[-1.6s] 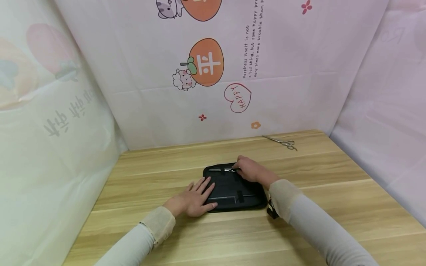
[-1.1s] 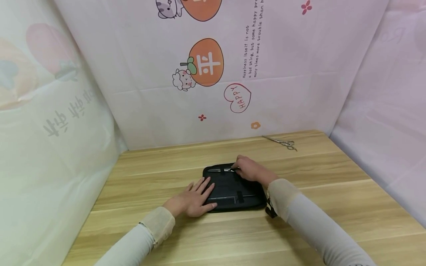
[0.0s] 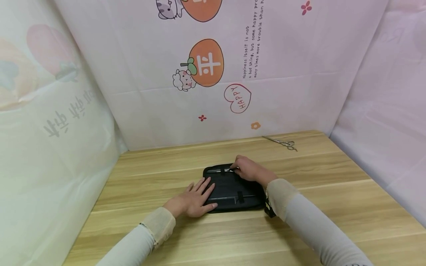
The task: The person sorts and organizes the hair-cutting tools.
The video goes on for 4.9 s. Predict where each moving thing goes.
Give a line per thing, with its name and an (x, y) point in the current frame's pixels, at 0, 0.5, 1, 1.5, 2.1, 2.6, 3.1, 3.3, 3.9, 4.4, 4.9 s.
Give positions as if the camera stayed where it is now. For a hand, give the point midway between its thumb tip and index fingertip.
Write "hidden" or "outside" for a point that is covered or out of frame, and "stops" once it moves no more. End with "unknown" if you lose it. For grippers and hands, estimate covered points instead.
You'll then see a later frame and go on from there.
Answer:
right hand: (237, 169) (237, 167) (238, 168) (239, 169) (244, 167) (260, 156) (278, 149) (281, 149) (286, 148) stops

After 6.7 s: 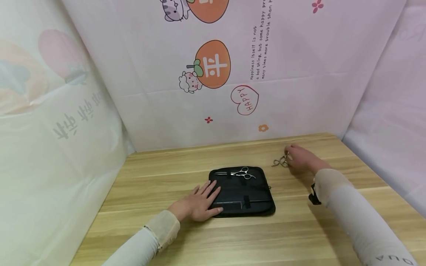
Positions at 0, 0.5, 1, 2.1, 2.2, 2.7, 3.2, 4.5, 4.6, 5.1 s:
silver thinning shears: (285, 157) (286, 158) (287, 160) (287, 160) (287, 160) (286, 158) (283, 157) (257, 164) (255, 164) (253, 166)
right hand: (291, 158) (290, 158) (293, 161) (294, 161) (293, 161) (290, 159) (289, 159) (264, 166) (263, 167) (262, 169)

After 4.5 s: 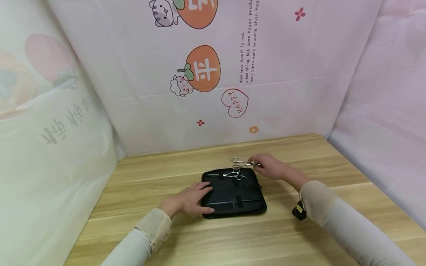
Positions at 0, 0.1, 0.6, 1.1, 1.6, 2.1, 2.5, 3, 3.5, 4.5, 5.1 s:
silver thinning shears: (248, 164) (246, 165) (244, 167) (241, 171) (236, 175) (233, 178) (230, 183) (227, 187) (227, 185) (210, 182) (209, 182)
left hand: (217, 198) (217, 198) (218, 198) (220, 192) (221, 181) (224, 181) (230, 187) (227, 192) (223, 193) (210, 187) (212, 184)
right hand: (254, 166) (253, 167) (252, 169) (249, 173) (245, 177) (242, 180) (237, 185) (233, 189) (239, 189) (257, 186) (256, 188)

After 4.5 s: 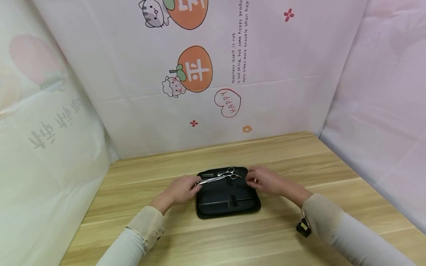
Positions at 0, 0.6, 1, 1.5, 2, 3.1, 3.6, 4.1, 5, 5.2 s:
silver thinning shears: (204, 182) (203, 182) (205, 183) (207, 183) (209, 184) (212, 183) stops
left hand: (204, 187) (206, 184) (207, 184) (211, 183) (212, 184) (216, 184) (218, 184) (220, 184) (216, 186) (217, 186)

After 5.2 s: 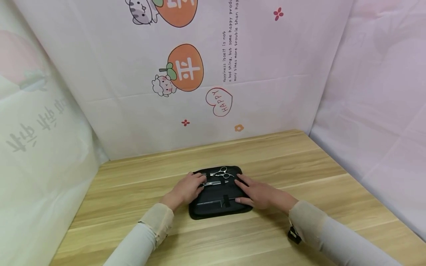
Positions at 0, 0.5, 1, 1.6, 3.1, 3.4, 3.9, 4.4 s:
silver thinning shears: (208, 184) (210, 183) (212, 183) (214, 182) stops

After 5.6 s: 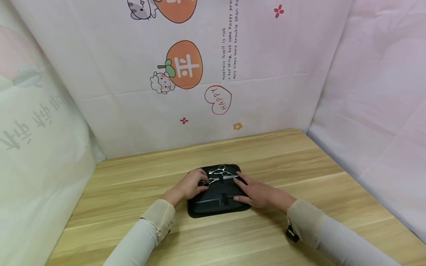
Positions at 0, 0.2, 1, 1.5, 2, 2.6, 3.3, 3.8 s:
left hand: (213, 186) (213, 186) (214, 186) (214, 187) (204, 173) (197, 171) (198, 170) (197, 167)
right hand: (238, 188) (238, 188) (240, 186) (242, 172) (236, 166) (234, 166) (234, 164) (234, 161)

